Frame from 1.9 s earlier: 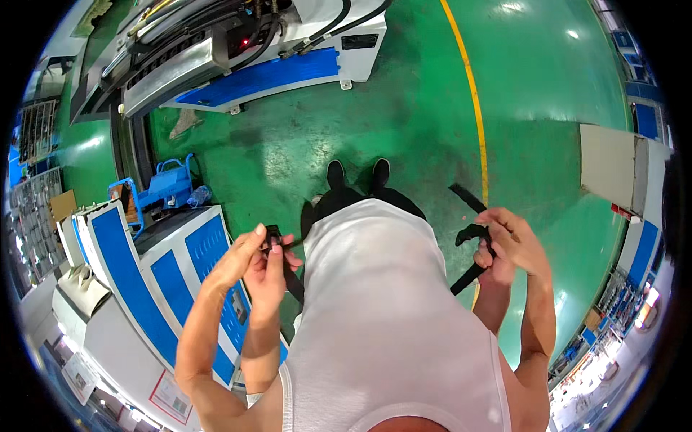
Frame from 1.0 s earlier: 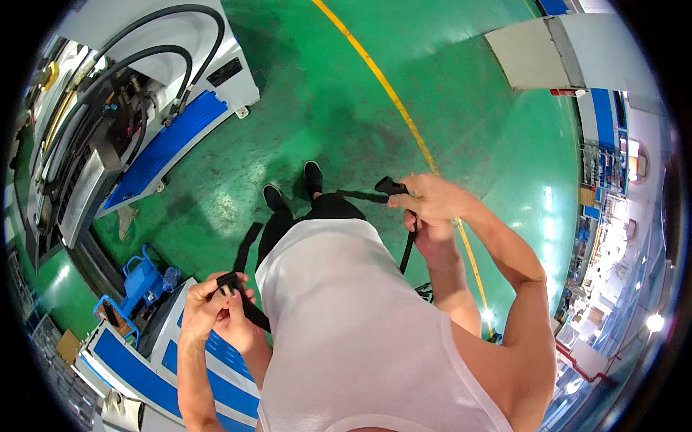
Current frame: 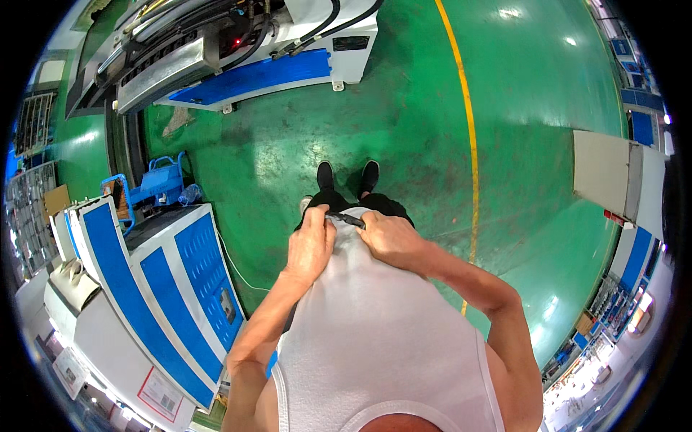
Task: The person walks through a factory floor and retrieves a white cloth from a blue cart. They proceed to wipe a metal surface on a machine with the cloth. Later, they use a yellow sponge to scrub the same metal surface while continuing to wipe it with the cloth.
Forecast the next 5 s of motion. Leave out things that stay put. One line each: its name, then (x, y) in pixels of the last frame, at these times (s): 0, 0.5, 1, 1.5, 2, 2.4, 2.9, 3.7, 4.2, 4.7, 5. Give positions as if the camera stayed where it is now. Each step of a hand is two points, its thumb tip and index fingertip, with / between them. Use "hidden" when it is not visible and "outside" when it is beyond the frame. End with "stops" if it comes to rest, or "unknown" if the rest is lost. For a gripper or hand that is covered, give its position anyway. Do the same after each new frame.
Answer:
left hand: (333, 224)/(326, 210) (338, 236)/(336, 211) (279, 283)/(278, 276) (292, 295)/(294, 291) (347, 320)/(348, 314) (313, 285)/(305, 270) (259, 268)/(255, 259) (152, 240)/(157, 239) (148, 229)/(156, 231) (192, 236)/(200, 233) (204, 236)/(213, 241)
right hand: (358, 233)/(368, 225) (353, 237)/(363, 227) (401, 256)/(395, 245) (440, 247)/(436, 237) (448, 211)/(441, 201) (345, 204)/(332, 195) (286, 187)/(276, 179) (141, 168)/(146, 167) (110, 152)/(117, 149) (128, 171)/(132, 170) (137, 192)/(141, 189)

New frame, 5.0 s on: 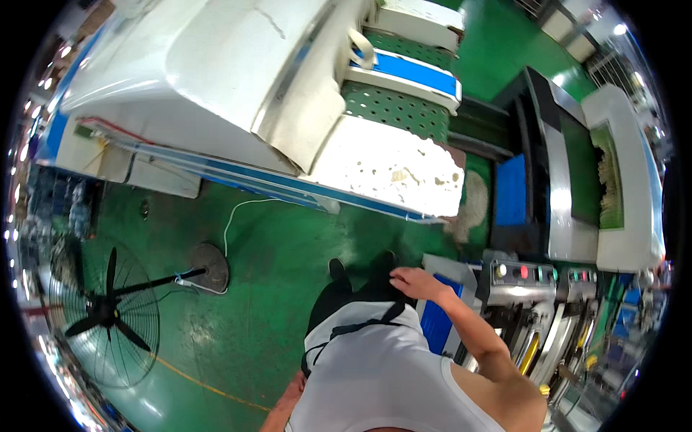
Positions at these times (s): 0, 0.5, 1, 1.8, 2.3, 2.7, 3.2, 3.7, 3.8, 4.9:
left hand: (317, 376)/(310, 377) (332, 418)/(330, 409) (261, 399)/(257, 394) (168, 419)/(163, 411) (132, 387)/(133, 387) (124, 359)/(125, 356) (106, 297)/(108, 295) (108, 284)/(114, 281) (108, 283)/(112, 282) (125, 258)/(126, 267)
right hand: (392, 282)/(392, 274) (333, 274)/(337, 270) (293, 303)/(301, 305) (163, 387)/(159, 382) (134, 378)/(138, 379) (126, 345)/(129, 346) (147, 334)/(151, 336) (156, 366)/(154, 365) (156, 364)/(154, 364) (185, 399)/(182, 397)

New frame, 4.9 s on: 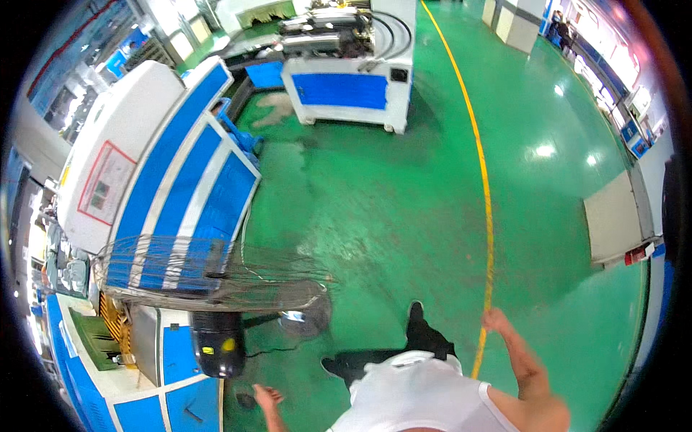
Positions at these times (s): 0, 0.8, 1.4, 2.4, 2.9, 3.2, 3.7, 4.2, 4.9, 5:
left hand: (250, 382)/(267, 390) (362, 254)/(370, 259) (333, 175)/(335, 180) (239, 52)/(240, 50) (237, 54)/(238, 55) (242, 56)/(243, 59) (255, 49)/(256, 51) (267, 45)/(270, 47) (264, 46)/(267, 49) (262, 51)/(266, 54)
right hand: (481, 318)/(482, 326) (456, 194)/(457, 200) (383, 112)/(386, 118) (270, 47)/(270, 51) (269, 35)/(268, 38) (273, 34)/(272, 35) (266, 36)/(267, 38) (265, 32)/(267, 33) (263, 39)/(265, 41) (260, 40)/(263, 42)

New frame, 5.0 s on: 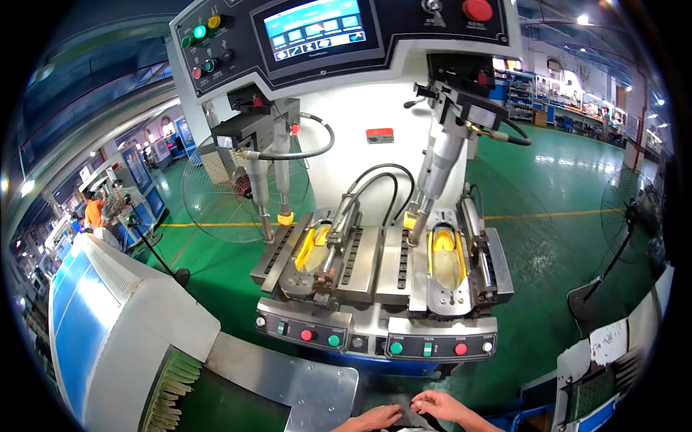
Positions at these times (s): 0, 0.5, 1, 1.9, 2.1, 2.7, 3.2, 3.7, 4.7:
blue metal box lid: outside outside outside outside (513, 431) outside outside outside (512, 428)
left hand: (401, 416)/(402, 411) outside outside outside stops
right hand: (420, 403)/(415, 402) (438, 431)/outside outside outside outside outside outside (496, 429)/(494, 431) outside

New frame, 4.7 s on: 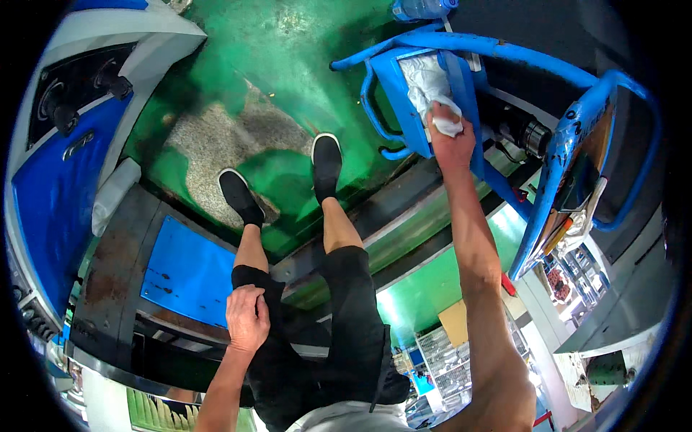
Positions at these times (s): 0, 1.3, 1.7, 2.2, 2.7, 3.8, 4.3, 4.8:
white cloth: (440, 106) (430, 88) (421, 78) (427, 115) (396, 240) (202, 425) (162, 378) (164, 364)
blue metal box lid: (464, 95) (460, 93) (451, 93) (460, 93) (424, 103) stops
left hand: (260, 300)/(261, 293) (258, 299)/(259, 292) (259, 297)/(260, 289) (264, 299)/(264, 292) (279, 295)/(278, 281) outside (181, 382)/(165, 380) (174, 360)/(163, 365)
right hand: (442, 117)/(439, 114) (432, 86)/(439, 84) (422, 77)/(434, 72) (428, 135)/(438, 126) (409, 254)/(417, 240) (213, 403)/(203, 393) (155, 368)/(154, 353) (166, 356)/(169, 338)

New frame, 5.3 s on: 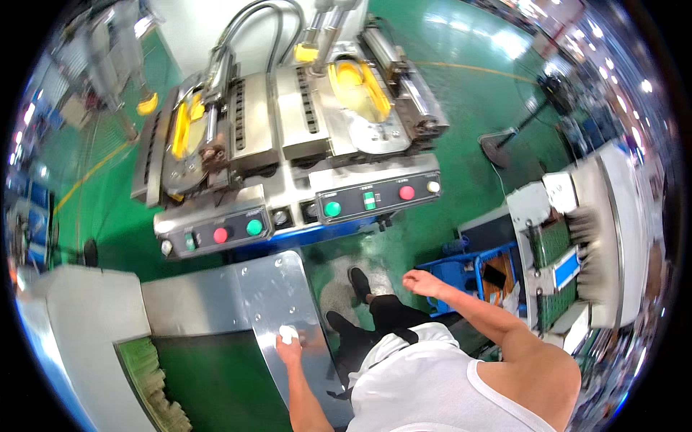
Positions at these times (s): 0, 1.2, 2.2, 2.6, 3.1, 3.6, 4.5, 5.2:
white cloth: (288, 334) (440, 215) (454, 122) (448, 97) (423, 49) (354, 12) (265, 20) (244, 23)
left hand: (294, 335)/(288, 333) (444, 220)/(443, 216) (457, 125)/(452, 120) (452, 99)/(448, 96) (426, 49)/(425, 50) (354, 10)/(351, 13) (263, 18)/(264, 21) (242, 24)/(244, 26)
right hand: (403, 283)/(401, 282) (451, 202)/(446, 204) (475, 191)/(475, 196) (469, 133)/(468, 139) (422, 62)/(423, 67) (424, 64)/(426, 66) (171, 36)/(175, 40) (96, 106)/(95, 114)

